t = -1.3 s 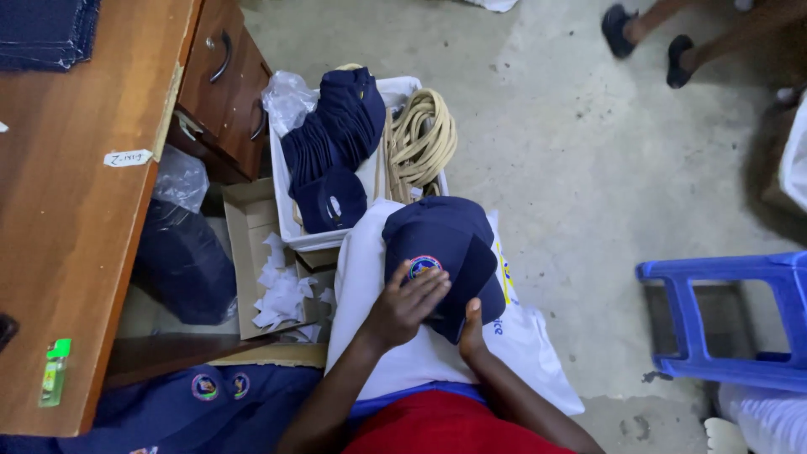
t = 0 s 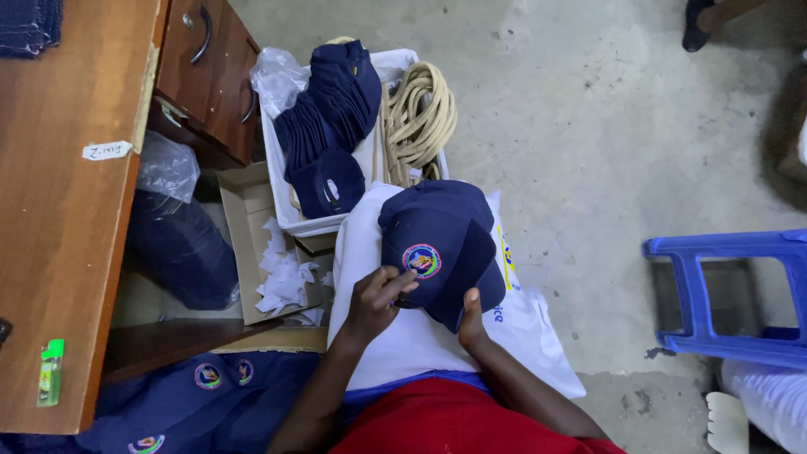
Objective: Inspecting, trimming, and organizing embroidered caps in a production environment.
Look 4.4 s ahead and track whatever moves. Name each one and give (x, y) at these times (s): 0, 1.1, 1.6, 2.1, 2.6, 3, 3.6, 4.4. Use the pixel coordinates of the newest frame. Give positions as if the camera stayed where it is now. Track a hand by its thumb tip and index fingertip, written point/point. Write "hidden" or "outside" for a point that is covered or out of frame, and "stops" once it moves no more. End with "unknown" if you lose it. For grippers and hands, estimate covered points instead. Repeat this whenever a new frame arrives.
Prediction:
navy cap with round embroidered logo: (438, 262) (435, 263) (391, 250) outside hidden hidden hidden hidden
navy cap with round embroidered logo: (448, 198) (448, 198) (457, 258) (433, 250) (437, 250) (437, 243) (429, 260) (368, 284)
small thread snips: hidden (364, 296) (300, 309) (238, 322) (396, 279) (410, 303) (433, 346) (251, 317)
left hand: (413, 281)/(417, 273) (374, 277)/(384, 262) (383, 290)/(375, 277) (238, 311)/(267, 313) (417, 281)/(424, 283) (421, 299)/(429, 281) (445, 331)/(441, 304) (278, 304)/(267, 299)
right hand: (467, 288)/(456, 263) (488, 281)/(467, 265) (443, 283)/(434, 267) (429, 283)/(422, 280) (466, 304)/(456, 294) (447, 293)/(474, 271) (464, 291)/(440, 260) (458, 271)/(464, 258)

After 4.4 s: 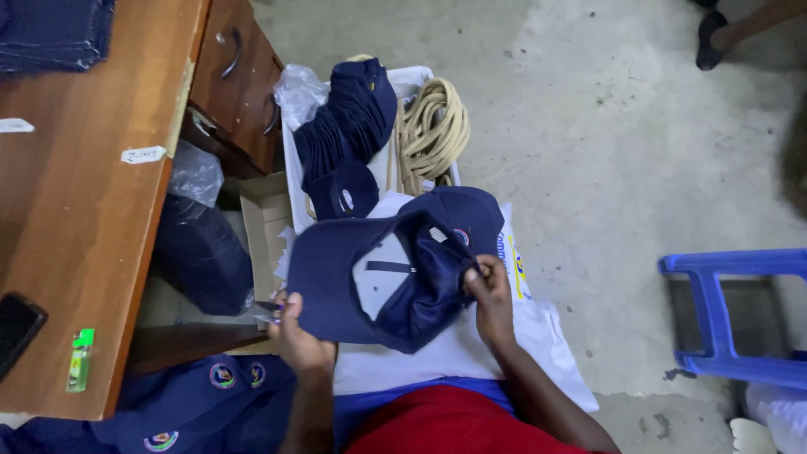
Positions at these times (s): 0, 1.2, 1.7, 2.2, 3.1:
navy cap with round embroidered logo: (382, 280) (446, 273) (446, 273) (444, 273) (439, 274)
small thread snips: (269, 310) (435, 356) (428, 293) stops
left hand: (294, 298)/(285, 294) (459, 353)/(455, 320) (432, 305)/(425, 275) (430, 305)/(423, 279) (424, 304)/(422, 278)
right hand: (468, 273)/(475, 261) (477, 323)/(460, 286) (466, 327)/(458, 282) (462, 329)/(459, 279) (457, 332)/(458, 278)

